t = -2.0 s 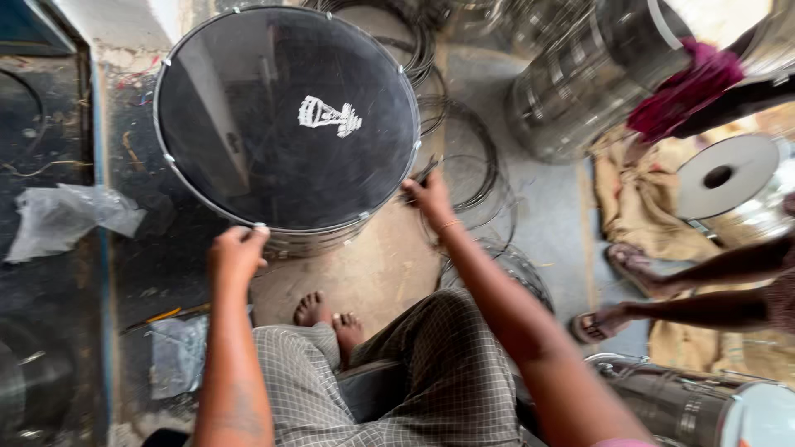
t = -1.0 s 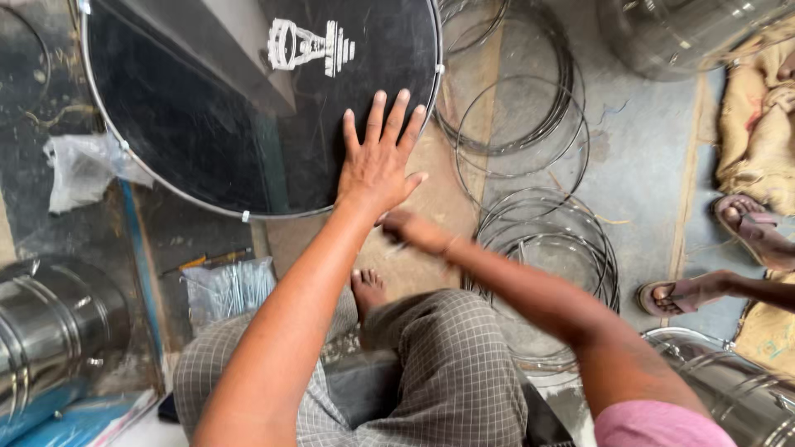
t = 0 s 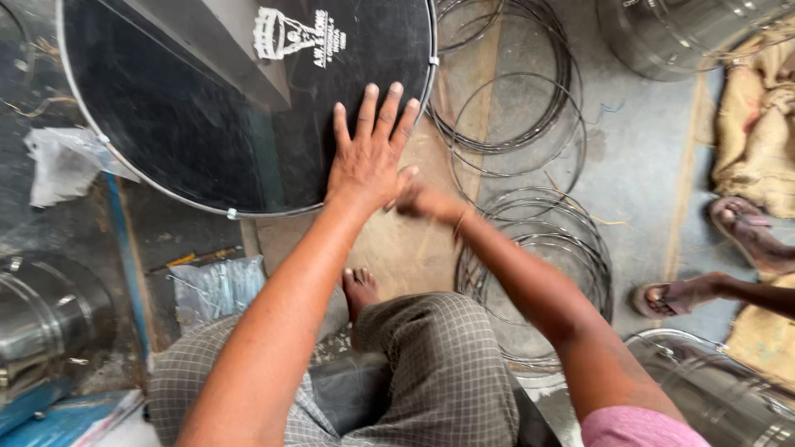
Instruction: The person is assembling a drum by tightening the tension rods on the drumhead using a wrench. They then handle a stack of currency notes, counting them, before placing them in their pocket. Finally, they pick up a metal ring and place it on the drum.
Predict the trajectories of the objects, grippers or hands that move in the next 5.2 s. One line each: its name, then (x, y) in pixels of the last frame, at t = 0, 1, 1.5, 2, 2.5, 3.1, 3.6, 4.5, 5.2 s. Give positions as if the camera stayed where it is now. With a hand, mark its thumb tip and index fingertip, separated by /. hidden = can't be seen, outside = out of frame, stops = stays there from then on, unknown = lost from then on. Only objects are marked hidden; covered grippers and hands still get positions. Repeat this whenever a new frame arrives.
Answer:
steel drum with black drumhead: (248, 79) (243, 75) (246, 67) (235, 72) (215, 79) (214, 71) (202, 79) (188, 53) (159, 172)
small steel wrench: (399, 212) (441, 175) hidden hidden hidden hidden (399, 234) (478, 167) (534, 412)
left hand: (416, 170)/(413, 99) (414, 168)/(412, 96) (411, 163)/(410, 93) (412, 163)/(408, 93) (411, 160)/(406, 90) (410, 157)/(405, 87) (410, 160)/(405, 87) (410, 159)/(409, 85) (375, 274)/(368, 270)
right hand: (392, 203)/(383, 207) (443, 186)/(429, 183) (341, 222)/(331, 212) (338, 212)/(334, 202) (393, 184)/(401, 191) (354, 191)/(344, 185) (393, 228)/(385, 230) (472, 177)/(472, 181) (524, 423)/(506, 396)

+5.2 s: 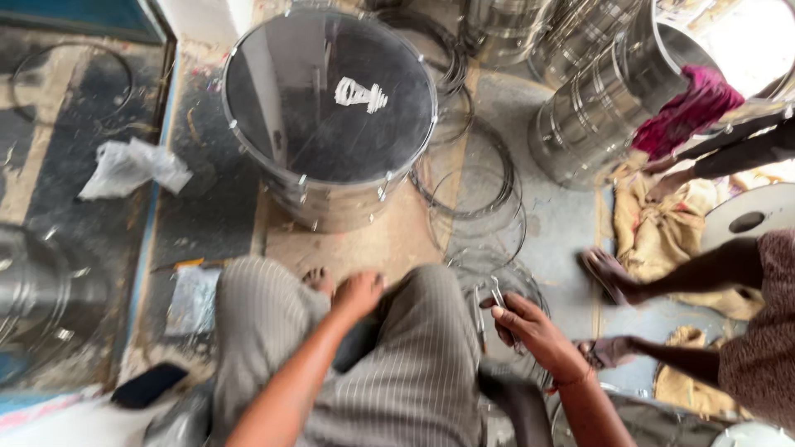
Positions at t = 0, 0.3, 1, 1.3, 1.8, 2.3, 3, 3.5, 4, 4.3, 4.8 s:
steel drum with black drumhead: (330, 118) (330, 118) (341, 121) (351, 133) (350, 131) (342, 114) (354, 119) (370, 116) (373, 125) stops
small steel wrench: (502, 308) (484, 376) (462, 361) (436, 268) (456, 196) (391, 257) (395, 233) (398, 219) hidden hidden hidden
left hand: (383, 280)/(376, 282) (354, 262)/(349, 260) (281, 165)/(260, 165) (282, 164)/(253, 154) (286, 185)/(280, 196) (411, 187)/(403, 152) (404, 198)/(402, 154) (402, 190)/(405, 147) stops
right hand: (497, 309)/(484, 310) (471, 381)/(462, 367) (458, 368)/(466, 362) (426, 259)/(431, 271) (441, 190)/(447, 199) (388, 253)/(384, 256) (346, 240)/(337, 241) (403, 225)/(401, 232) (341, 230)/(334, 227) (392, 230)/(387, 232) (338, 234)/(332, 231)

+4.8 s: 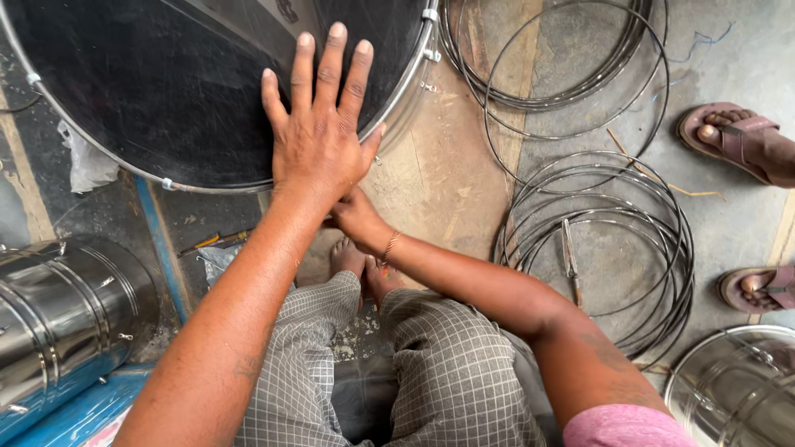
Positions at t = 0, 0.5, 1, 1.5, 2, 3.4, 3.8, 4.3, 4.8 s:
steel drum with black drumhead: (224, 68) (214, 71) (223, 71) (217, 75) (209, 75) (166, 82) stops
small steel wrench: hidden (416, 150) (393, 189) (371, 227) hidden (526, 255) (536, 312) (591, 423) outside
left hand: (382, 128)/(365, 46) (375, 133)/(355, 49) (378, 134)/(362, 52) (373, 131)/(354, 53) (377, 136)/(357, 53) (283, 182)/(175, 129) (307, 225)/(239, 157) (322, 220)/(267, 141) (318, 212)/(305, 171)
right hand: (320, 202)/(315, 191) (410, 172)/(402, 164) (322, 196)/(317, 193) (368, 229)/(370, 197) (407, 167)/(392, 167) (510, 250)/(524, 262) (519, 318)/(524, 321) (570, 438)/(565, 404) outside

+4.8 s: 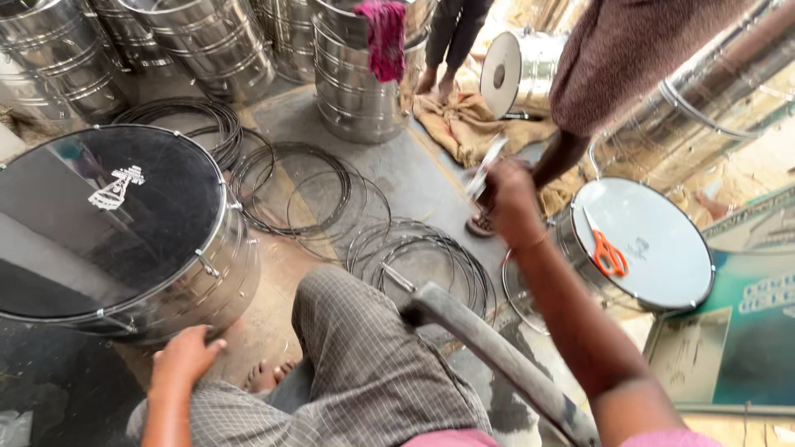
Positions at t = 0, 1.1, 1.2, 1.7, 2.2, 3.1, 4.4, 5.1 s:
steel drum with black drumhead: (124, 233) (124, 233) (124, 233) (124, 233) (124, 233) (140, 243) (132, 243) (135, 249)
small steel wrench: (486, 171) (572, 98) (553, 115) (394, 229) (278, 312) (274, 302) hidden hidden
left hand: (223, 343)/(205, 327) (232, 363)/(215, 348) (240, 363)/(224, 347) (246, 374)/(233, 367) (242, 257)/(215, 235) (250, 266)/(225, 227) (268, 259)/(245, 228) (270, 259)/(245, 232)
right hand: (491, 161)/(483, 166) (574, 95)/(569, 95) (572, 102)/(569, 107) (365, 245)/(363, 243) (278, 318)/(279, 315) (271, 299)/(278, 306) (284, 289)/(293, 290) (283, 301)/(284, 307)

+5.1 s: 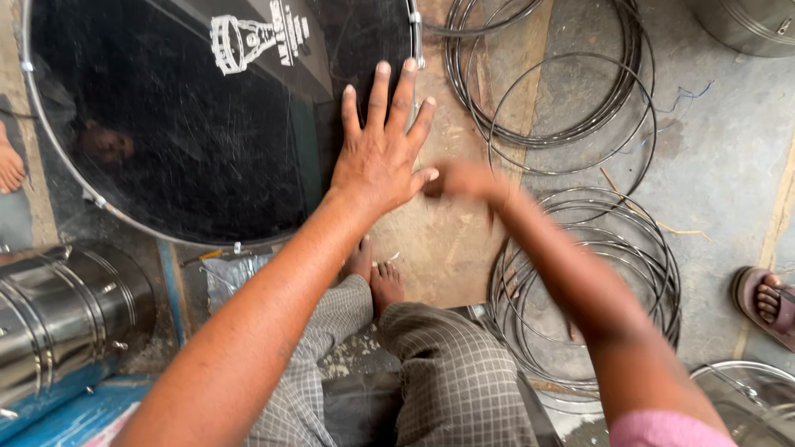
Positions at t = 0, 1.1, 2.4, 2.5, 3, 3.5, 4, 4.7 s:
steel drum with black drumhead: (224, 99) (211, 100) (209, 101) (216, 117) (214, 116) (214, 98) (216, 100) (201, 127)
small steel wrench: hidden hidden (387, 213) (386, 216) (384, 230) hidden hidden (599, 319)
left hand: (435, 172)/(430, 97) (420, 160)/(414, 91) (424, 164)/(417, 97) (427, 177)/(420, 113) (425, 167)/(412, 109) (427, 170)/(415, 108) (428, 161)/(413, 105) (246, 166)/(116, 143)
right hand: (418, 192)/(414, 195) (443, 193)/(446, 179) (387, 222)/(375, 212) (421, 194)/(409, 189) (375, 239)/(371, 232) (425, 187)/(431, 194) (372, 218)/(367, 213) (594, 326)/(591, 339)

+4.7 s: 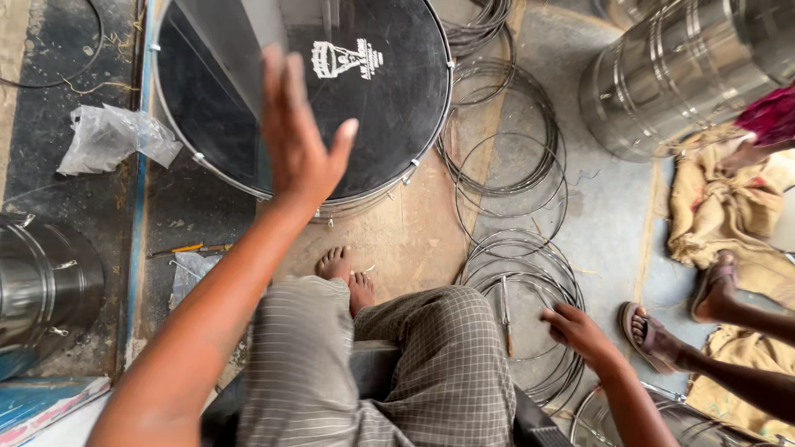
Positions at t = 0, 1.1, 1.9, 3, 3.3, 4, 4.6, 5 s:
steel drum with black drumhead: (302, 89) (302, 89) (257, 97) (251, 132) (349, 140) (409, 155) (336, 177) (358, 225)
small steel wrench: (547, 304) (587, 339) (456, 169) hidden hidden hidden (275, 175) (306, 220)
left hand: (349, 123)/(289, 77) (347, 228)/(317, 169) (143, 138)/(126, 124) (331, 212)/(324, 208) (321, 223)/(315, 220) (323, 220)/(321, 220) (243, 213)/(242, 216) outside
right hand: (544, 309)/(541, 322) (583, 354)/(581, 366) (445, 169)/(452, 166) (418, 139)/(423, 126) (523, 105)/(538, 91) (420, 148)/(437, 116) (277, 209)/(284, 185) (289, 239)/(305, 220)

